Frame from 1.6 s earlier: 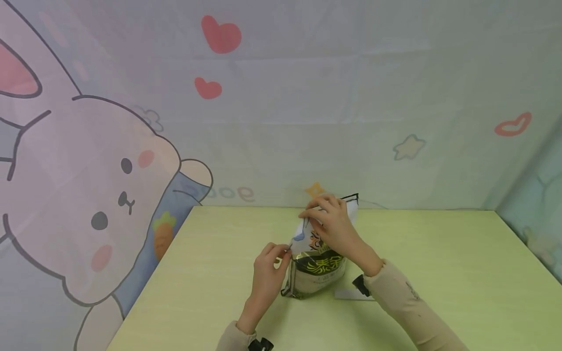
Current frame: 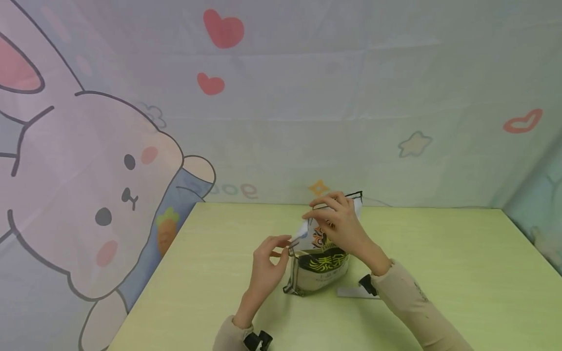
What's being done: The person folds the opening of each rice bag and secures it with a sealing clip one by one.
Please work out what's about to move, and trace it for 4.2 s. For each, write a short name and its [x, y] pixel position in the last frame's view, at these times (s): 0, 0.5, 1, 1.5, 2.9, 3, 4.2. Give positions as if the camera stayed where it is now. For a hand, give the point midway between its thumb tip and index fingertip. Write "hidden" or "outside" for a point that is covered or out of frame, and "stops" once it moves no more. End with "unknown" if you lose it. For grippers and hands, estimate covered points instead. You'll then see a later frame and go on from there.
left hand: [288, 239] [294, 232] [297, 231] [299, 232] [295, 238] [295, 239] [292, 242]

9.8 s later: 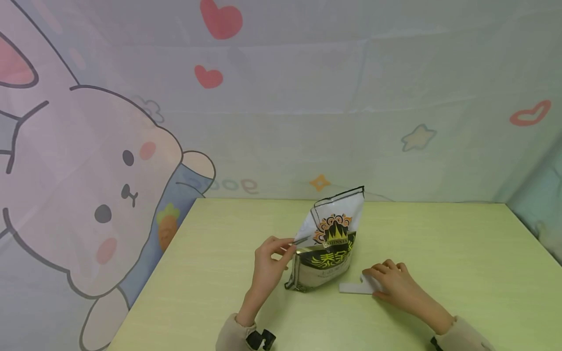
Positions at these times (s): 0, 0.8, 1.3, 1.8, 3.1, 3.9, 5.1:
white sealing clip: [371, 286] [371, 285] [370, 289] [370, 291] [372, 292] [381, 276] [384, 254]
right hand: [361, 277] [359, 277] [358, 277] [357, 277] [359, 281] [365, 266] [371, 244]

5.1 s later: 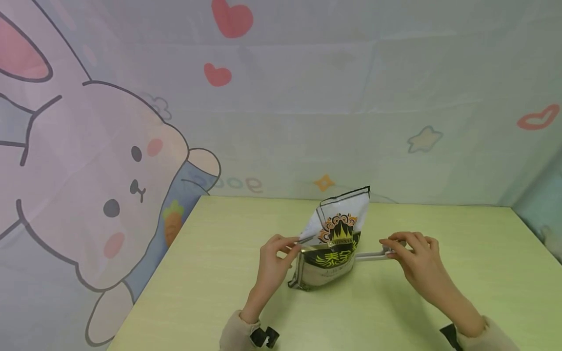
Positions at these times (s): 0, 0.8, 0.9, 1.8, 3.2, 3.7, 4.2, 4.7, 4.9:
white sealing clip: [389, 253] [379, 238] [378, 236] [371, 218] [354, 202] [348, 197] [348, 191] [345, 190] [343, 190]
right hand: [376, 244] [367, 230] [367, 228] [362, 214] [346, 200] [341, 195] [341, 188] [337, 187] [334, 187]

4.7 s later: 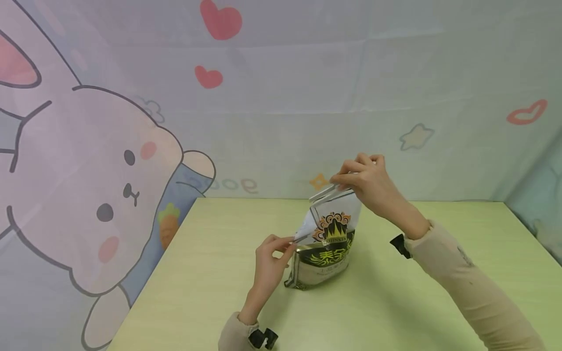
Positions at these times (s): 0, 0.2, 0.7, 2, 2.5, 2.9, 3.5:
white sealing clip: [338, 186] [336, 186] [332, 185] [325, 190] [323, 190] [320, 194] [316, 200]
right hand: [330, 183] [328, 184] [322, 181] [310, 190] [308, 191] [306, 193] [303, 200]

